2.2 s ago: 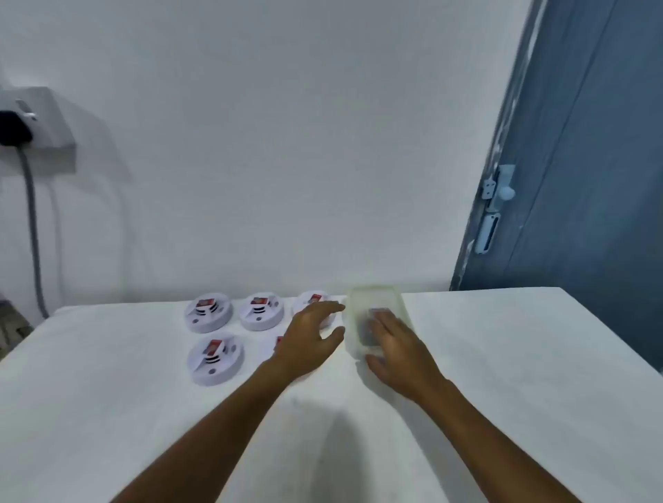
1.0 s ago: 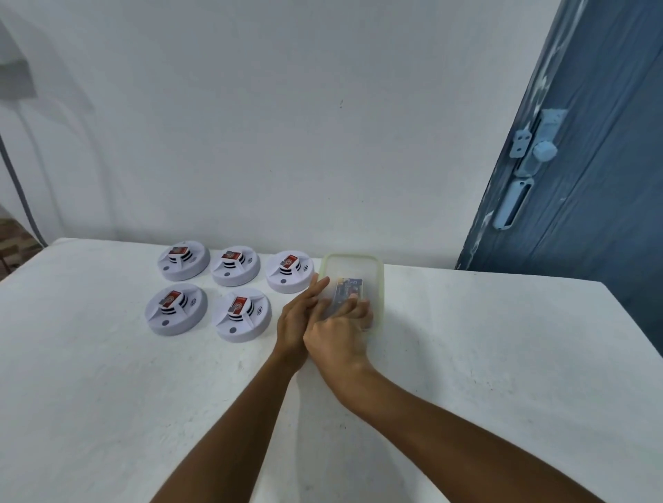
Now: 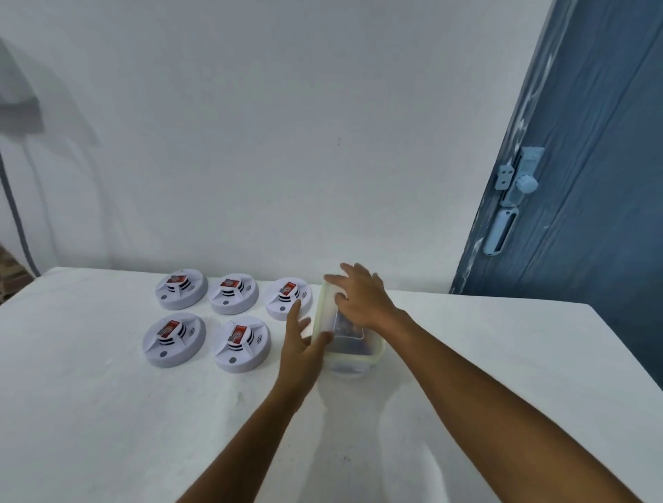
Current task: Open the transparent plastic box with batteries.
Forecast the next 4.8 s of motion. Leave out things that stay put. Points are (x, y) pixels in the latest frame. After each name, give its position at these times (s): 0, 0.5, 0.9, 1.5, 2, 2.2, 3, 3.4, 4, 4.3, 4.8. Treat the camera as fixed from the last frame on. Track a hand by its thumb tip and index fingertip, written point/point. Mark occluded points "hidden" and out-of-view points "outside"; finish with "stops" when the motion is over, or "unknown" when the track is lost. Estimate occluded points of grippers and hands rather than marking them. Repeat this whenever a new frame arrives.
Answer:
transparent plastic battery box: (349, 336) (369, 346) (378, 349) (380, 349) (380, 349) (380, 349) (381, 348) (390, 339) (398, 339) (399, 336) (391, 339)
clear lid with green rim: (349, 323) (370, 337) (379, 339) (383, 340) (382, 340) (383, 340) (385, 337) (392, 329) (400, 331) (400, 330) (394, 329)
left hand: (331, 325)/(304, 298) (330, 313)/(330, 316) (353, 301)/(350, 286) (389, 313)/(387, 309) (387, 312)/(386, 308) (388, 312)/(386, 307) (366, 349)/(374, 340) (375, 327)/(383, 310) (402, 318)/(401, 302) (403, 319)/(401, 302) (390, 341)/(393, 325)
right hand: (338, 289)/(328, 275) (391, 314)/(404, 298) (425, 336)/(437, 323) (373, 364)/(376, 365) (377, 362)/(377, 360) (383, 356)/(391, 369) (398, 319)/(406, 323) (419, 340)/(439, 358) (388, 367)/(389, 370) (394, 364)/(393, 375) (406, 290)/(399, 275)

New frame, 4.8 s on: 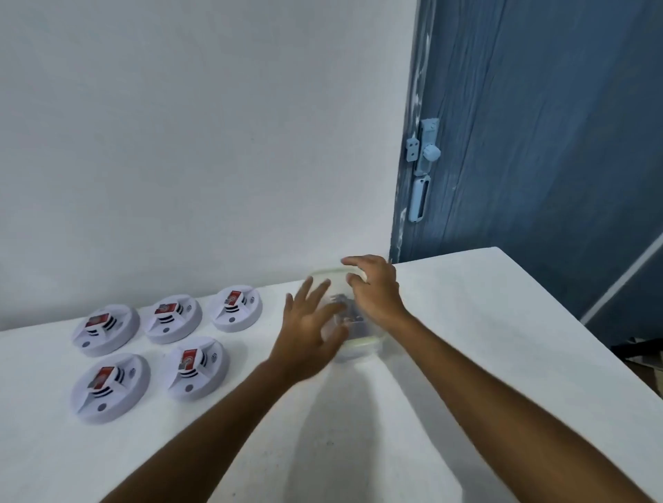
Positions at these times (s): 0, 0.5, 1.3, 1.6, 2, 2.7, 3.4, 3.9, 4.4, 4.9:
transparent plastic battery box: (347, 319) (327, 319) (333, 316) (333, 316) (333, 314) (320, 326) (311, 328) stops
clear lid with green rim: (347, 309) (326, 310) (332, 308) (332, 308) (333, 306) (318, 316) (309, 316) (302, 254) (340, 270) (399, 307)
left hand: (346, 321)/(346, 306) (302, 308)/(307, 297) (331, 299)/(323, 275) (329, 297)/(318, 271) (326, 293)/(317, 273) (293, 309)/(288, 286) (285, 307)/(266, 294) (293, 218)/(304, 227) (317, 263)/(320, 257) (296, 300)/(293, 275)
right hand: (350, 270)/(341, 257) (354, 291)/(359, 281) (328, 329)/(330, 334) (330, 326)/(333, 329) (340, 327)/(367, 320) (344, 310)/(347, 307) (336, 312)/(339, 317) (285, 251)/(285, 256) (367, 264)/(365, 265) (422, 302)/(422, 305)

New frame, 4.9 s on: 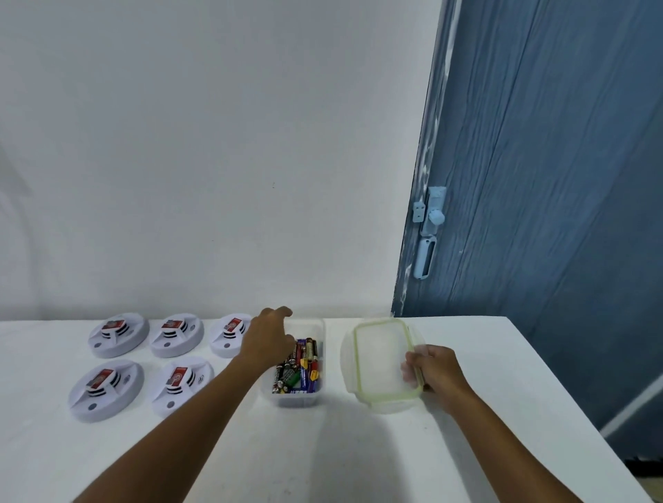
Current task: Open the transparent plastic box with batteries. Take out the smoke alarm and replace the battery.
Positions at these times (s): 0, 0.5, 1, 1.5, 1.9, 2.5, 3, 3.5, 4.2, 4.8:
round white smoke alarm: (182, 386) (182, 386) (182, 386) (182, 386) (183, 386) (145, 379) (108, 356) (105, 354) (54, 353) (160, 343)
white mounting plate: hidden hidden hidden hidden hidden (140, 376) (103, 352) (103, 349) (88, 481) (93, 471)
blue and yellow AA battery: hidden hidden hidden hidden hidden hidden hidden hidden (29, 338) (143, 326)
blue and yellow AA battery: hidden hidden hidden hidden hidden hidden hidden hidden (36, 344) (149, 334)
left hand: (287, 337)/(290, 312) (280, 338)/(285, 316) (288, 340)/(287, 322) (179, 359)/(191, 335) (127, 370)/(140, 348) (84, 341)/(139, 363) (70, 324)/(119, 326) (67, 323)/(122, 322) (10, 329)/(55, 328) (127, 318)/(169, 321)
right hand: (411, 361)/(409, 364) (408, 362)/(420, 360) (396, 352)/(413, 333) (217, 345)/(214, 318) (140, 418)/(170, 378) (161, 339)/(114, 354) (62, 384)/(100, 330) (79, 383)/(98, 331) outside/(90, 446) (159, 417)/(181, 392)

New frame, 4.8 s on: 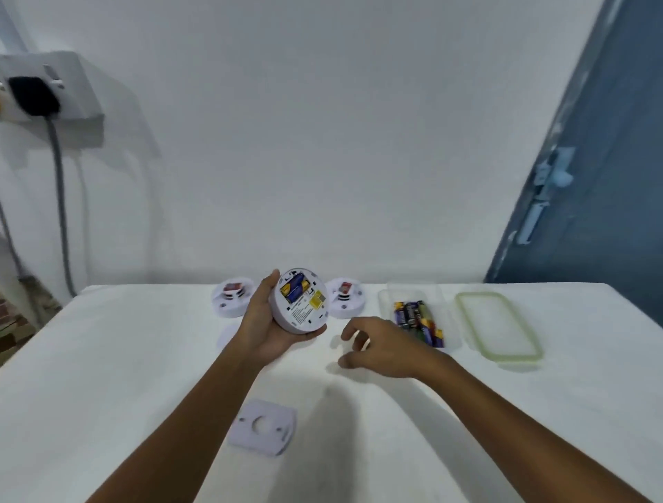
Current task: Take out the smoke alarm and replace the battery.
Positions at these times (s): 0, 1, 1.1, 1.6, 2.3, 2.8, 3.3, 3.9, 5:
round white smoke alarm: (299, 301) (492, 295) (490, 294) (485, 284) (480, 285) (477, 283) (457, 276) (471, 278) (466, 277)
blue and yellow AA battery: (291, 283) (499, 275) (501, 273) (513, 283) (510, 285) (509, 282) (511, 326) hidden hidden
blue and yellow AA battery: (297, 290) (511, 281) (512, 279) (512, 279) (506, 281) (503, 280) (482, 272) (499, 273) hidden
left hand: (280, 275)/(312, 279) (476, 263)/(506, 274) (463, 258)/(499, 275) (474, 257)/(503, 266) (475, 255)/(494, 264) (473, 257)/(491, 264) (453, 251)/(470, 257) (466, 250)/(488, 257) (458, 248)/(485, 259)
right hand: (335, 363)/(341, 343) (509, 323)/(491, 249) (504, 317)/(490, 248) (531, 270)/(527, 254) (505, 280)/(511, 271) (503, 276)/(517, 271) (504, 316)/(510, 311) (495, 283)/(483, 264) (496, 282)/(481, 277)

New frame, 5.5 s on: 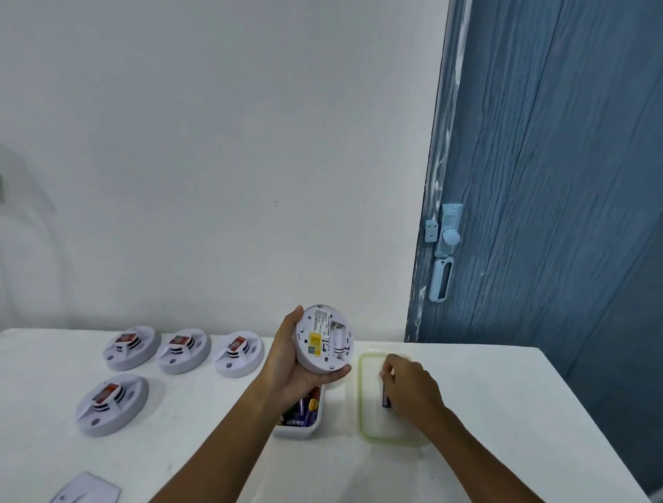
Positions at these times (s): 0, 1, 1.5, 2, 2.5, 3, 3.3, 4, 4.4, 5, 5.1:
round white smoke alarm: (322, 339) (235, 346) (239, 349) (240, 347) (236, 341) (236, 343) (238, 341) (239, 333) (238, 334) (235, 340) (235, 340)
black AA battery: hidden hidden hidden hidden (278, 319) (262, 337) (257, 340) (258, 337) (255, 336) (251, 339) (252, 341)
left hand: (308, 311)/(339, 320) (216, 318)/(256, 320) (223, 321)/(259, 327) (224, 320)/(260, 325) (217, 315)/(254, 320) (218, 317)/(255, 322) (221, 315)/(256, 321) (221, 306)/(254, 313) (220, 308)/(257, 314) (218, 315)/(253, 318) (217, 315)/(252, 318)
right hand: (385, 366)/(385, 375) (298, 393)/(277, 393) (289, 404)/(279, 400) (285, 391)/(274, 379) (279, 317)/(281, 308) (261, 335)/(267, 322) (257, 324)/(263, 325) (281, 334)/(263, 316) (291, 335)/(269, 315) (288, 372)/(284, 374) (284, 371)/(284, 371)

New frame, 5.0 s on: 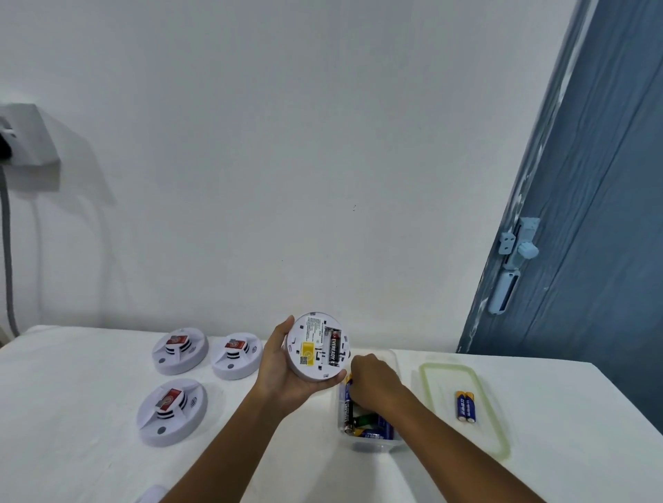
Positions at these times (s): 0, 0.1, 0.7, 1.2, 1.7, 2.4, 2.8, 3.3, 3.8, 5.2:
round white smoke alarm: (317, 346) (316, 347) (322, 344) (316, 341) (318, 339) (340, 354) (354, 369) (343, 386) (182, 427) outside
white mounting plate: (151, 495) (151, 495) (151, 495) (151, 495) (151, 495) (151, 495) (151, 495) (151, 495) (151, 495) outside
black AA battery: (334, 346) (334, 348) (339, 347) (326, 340) (327, 337) (351, 356) (364, 370) (354, 386) (194, 426) hidden
black AA battery: hidden hidden (350, 334) (335, 339) (336, 338) (360, 359) (373, 372) (365, 387) (207, 426) hidden
left hand: (301, 320)/(331, 324) (299, 320)/(330, 324) (305, 317)/(337, 323) (296, 314)/(330, 322) (299, 314)/(332, 319) (324, 325)/(359, 335) (335, 338)/(369, 348) (317, 354)/(361, 363) (162, 400)/(213, 391) (67, 468)/(149, 470)
right hand: (358, 381)/(360, 384) (355, 380)/(355, 380) (340, 341)/(351, 333) (330, 353)/(326, 347) (327, 350)/(345, 318) (347, 356)/(350, 341) (361, 367)/(360, 351) (357, 366)/(351, 369) (245, 432)/(251, 425) outside/(79, 469)

